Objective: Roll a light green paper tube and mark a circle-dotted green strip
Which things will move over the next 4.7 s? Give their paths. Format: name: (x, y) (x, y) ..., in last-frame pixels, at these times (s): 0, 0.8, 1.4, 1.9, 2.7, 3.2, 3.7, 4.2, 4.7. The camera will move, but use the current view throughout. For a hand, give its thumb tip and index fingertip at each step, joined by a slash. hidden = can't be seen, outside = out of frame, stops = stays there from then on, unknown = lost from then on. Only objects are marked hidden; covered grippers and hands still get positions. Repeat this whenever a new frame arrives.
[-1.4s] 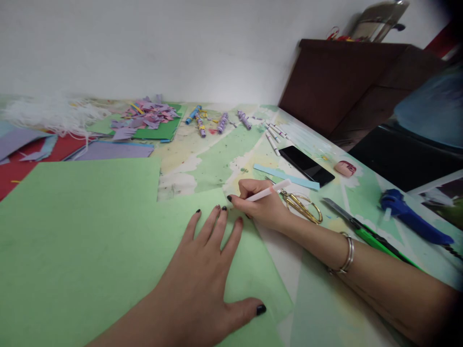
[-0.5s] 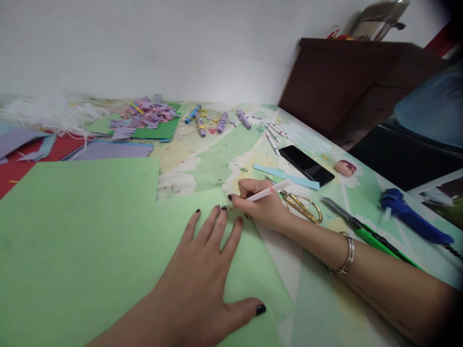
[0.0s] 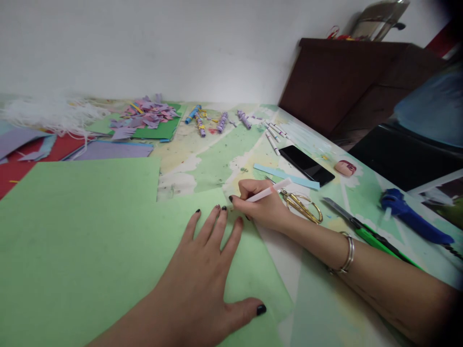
white pen with pink band: (263, 194) (263, 194) (266, 190) (271, 202) (267, 203) stops
left hand: (258, 301)/(245, 222) (258, 302)/(245, 223) (258, 303)/(245, 223) (260, 302)/(238, 232) stops
right hand: (236, 199)/(253, 203) (236, 198)/(254, 203) (236, 192)/(253, 200) (245, 206)/(261, 211) (243, 207)/(260, 211) stops

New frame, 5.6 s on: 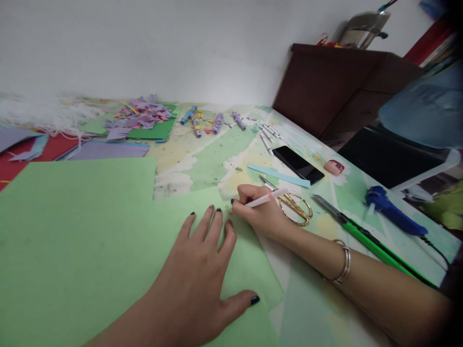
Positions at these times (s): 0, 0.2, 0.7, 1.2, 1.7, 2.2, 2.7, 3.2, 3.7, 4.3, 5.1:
white pen with pink band: (260, 200) (260, 200) (260, 200) (258, 201) (259, 199) (259, 200) (258, 200) (259, 199) (259, 200) (258, 201) (274, 196)
right hand: (237, 204)/(253, 207) (238, 206)/(254, 208) (237, 204)/(253, 207) (235, 205)/(252, 208) (236, 203)/(252, 207) (237, 207)/(253, 208) (235, 204)/(252, 208) (237, 202)/(253, 206) (238, 206)/(253, 207) (237, 205)/(252, 208) (248, 198)/(254, 199)

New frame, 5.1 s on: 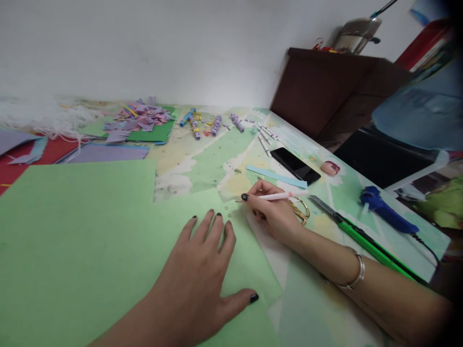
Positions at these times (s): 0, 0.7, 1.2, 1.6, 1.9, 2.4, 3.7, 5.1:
white pen with pink band: (272, 197) (270, 211) (269, 213) stops
left hand: (254, 289)/(235, 229) (253, 290)/(237, 237) stops
right hand: (247, 199)/(252, 200) (245, 210)/(260, 220) stops

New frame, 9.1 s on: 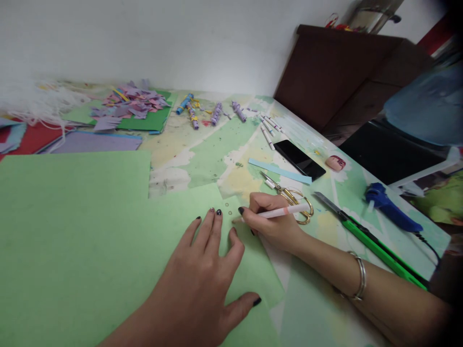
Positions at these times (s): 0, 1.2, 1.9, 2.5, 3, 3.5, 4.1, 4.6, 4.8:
white pen with pink band: (272, 213) (274, 209) (281, 213) (282, 224) (279, 225) stops
left hand: (256, 292)/(239, 238) (257, 292)/(238, 237) (256, 292)/(240, 247) stops
right hand: (244, 210)/(261, 222) (249, 206)/(266, 217) (251, 218)/(257, 216) (250, 218)/(267, 231) (250, 220)/(273, 229) stops

